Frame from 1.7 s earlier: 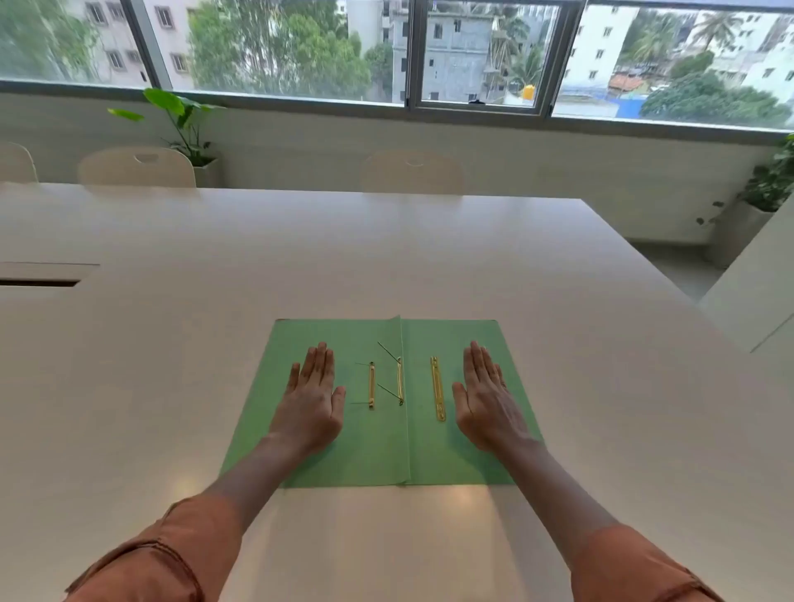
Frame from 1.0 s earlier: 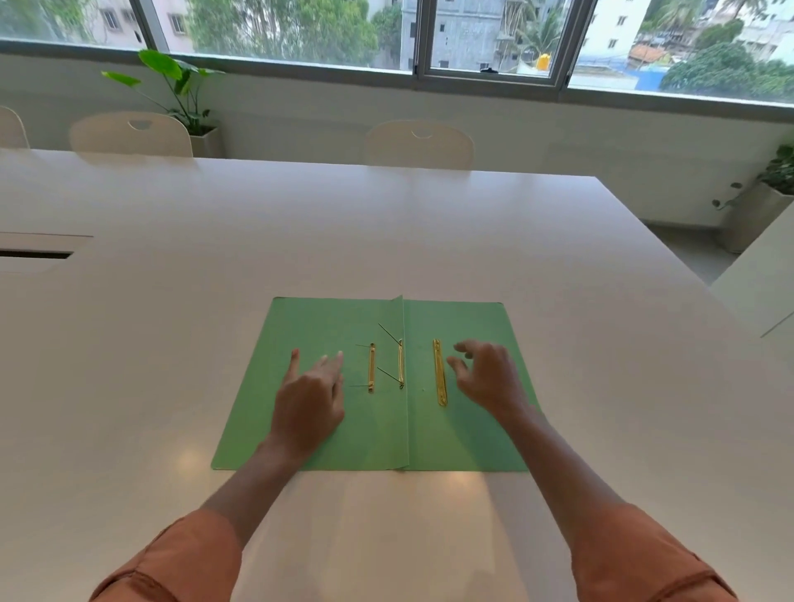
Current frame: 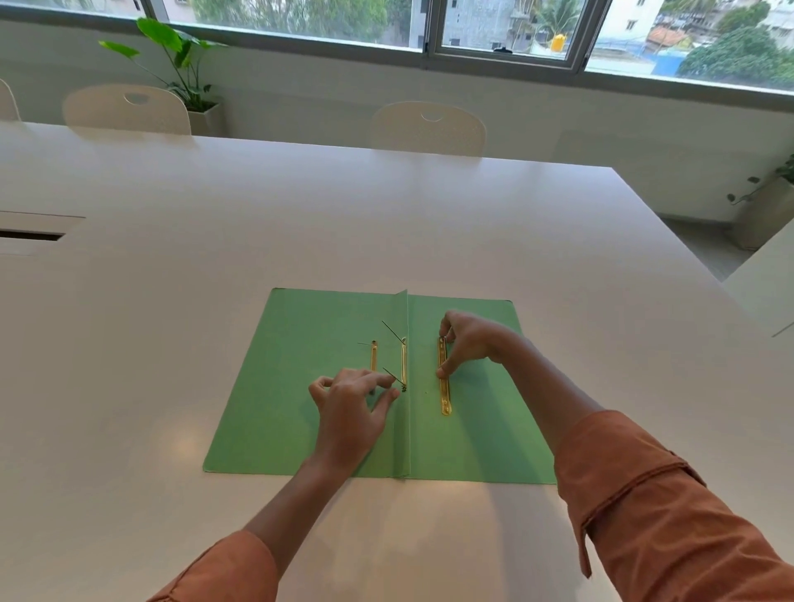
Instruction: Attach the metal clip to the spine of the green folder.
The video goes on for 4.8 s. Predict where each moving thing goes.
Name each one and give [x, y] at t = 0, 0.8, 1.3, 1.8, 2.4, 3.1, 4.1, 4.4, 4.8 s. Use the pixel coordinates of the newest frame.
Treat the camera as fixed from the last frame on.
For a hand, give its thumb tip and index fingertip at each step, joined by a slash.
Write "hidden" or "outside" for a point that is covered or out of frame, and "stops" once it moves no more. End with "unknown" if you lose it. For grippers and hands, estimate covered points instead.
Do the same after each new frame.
gold metal clip bar: [444, 376] [398, 351] [399, 351] [399, 352] [396, 350] [396, 357] [407, 370] stops
left hand: [397, 392]/[393, 380] [397, 384]/[401, 374] [398, 385]/[401, 375] [391, 383]/[397, 370] [391, 335]/[398, 323] [393, 343]/[397, 332] [406, 396]/[403, 346] [408, 396]/[409, 343] [413, 390]/[412, 341]
right hand: [439, 378]/[443, 338] [398, 346]/[401, 309] [397, 346]/[400, 310] [398, 349]/[401, 312] [393, 345]/[405, 317] [395, 351]/[407, 325] [405, 365]/[422, 350] [411, 369]/[419, 349] [412, 370]/[421, 352]

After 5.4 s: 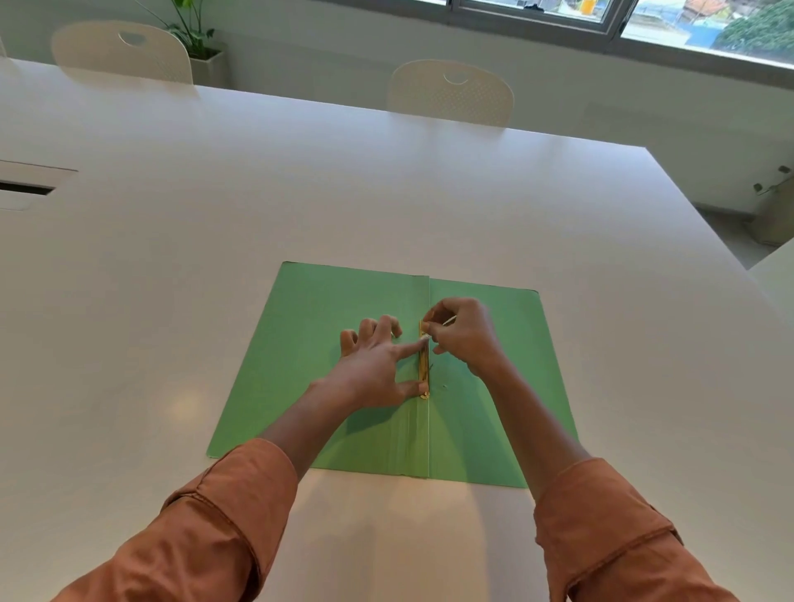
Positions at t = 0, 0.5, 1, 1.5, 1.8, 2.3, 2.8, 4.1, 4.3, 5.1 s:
left hand: [428, 384]/[428, 330] [429, 383]/[427, 328] [428, 386]/[427, 330] [429, 384]/[428, 330] [428, 384]/[426, 330] [427, 386]/[427, 333] [425, 394]/[428, 334] [425, 361]/[425, 330] [427, 364]/[425, 330] [430, 368]/[427, 334]
right hand: [427, 328]/[430, 324] [429, 324]/[437, 321] [431, 324]/[430, 320] [420, 324]/[418, 318] [419, 322]/[428, 318] [423, 324]/[448, 320] [423, 383]/[425, 370] [426, 401]/[422, 410] [424, 401]/[424, 411] [427, 407]/[428, 416]

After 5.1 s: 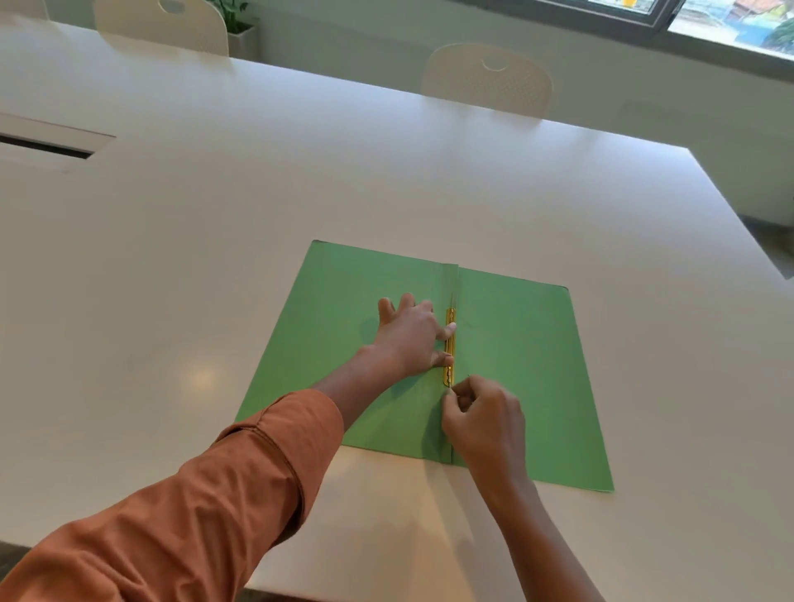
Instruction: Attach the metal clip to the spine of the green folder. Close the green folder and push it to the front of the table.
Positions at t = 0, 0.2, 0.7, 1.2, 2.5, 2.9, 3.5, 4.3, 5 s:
green folder: [433, 355] [433, 355] [433, 355] [433, 355] [429, 354] [433, 352] [500, 365] [515, 368] [415, 263]
left hand: [456, 357]/[454, 322] [433, 336]/[421, 302] [343, 324]/[285, 313] [335, 299]/[292, 309] [330, 242]/[315, 249] [315, 185]/[332, 215] [461, 277]/[460, 285] [483, 351]/[457, 337] [352, 269]/[338, 240]
right hand: [452, 394]/[453, 403] [448, 387]/[456, 390] [448, 383]/[451, 373] [448, 383]/[452, 375] [450, 383]/[455, 373] [452, 380]/[460, 371] [614, 330]/[553, 338] [560, 410]/[588, 382] [470, 334]/[488, 299]

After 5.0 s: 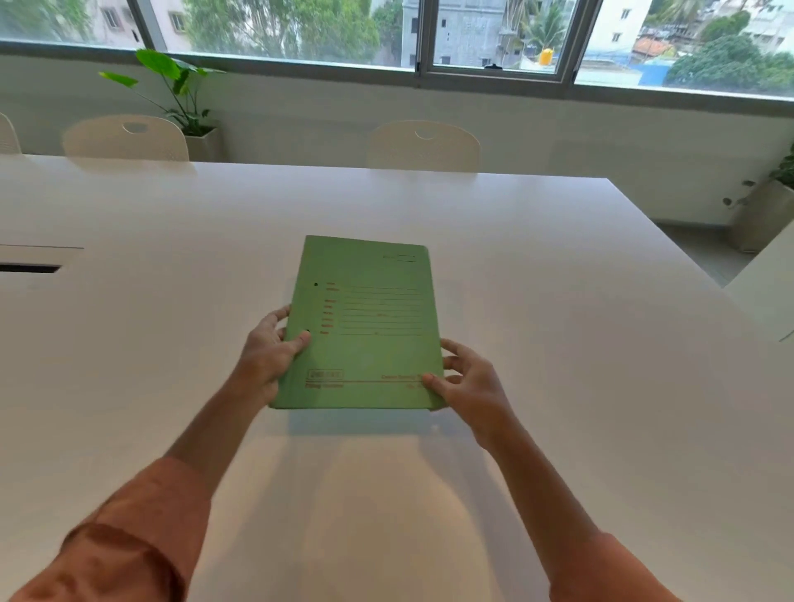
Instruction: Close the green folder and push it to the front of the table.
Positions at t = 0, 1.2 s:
green folder: [363, 323] [282, 301]
left hand: [307, 338]/[292, 313] [241, 319]/[225, 304]
right hand: [425, 380]/[437, 344] [322, 345]/[341, 331]

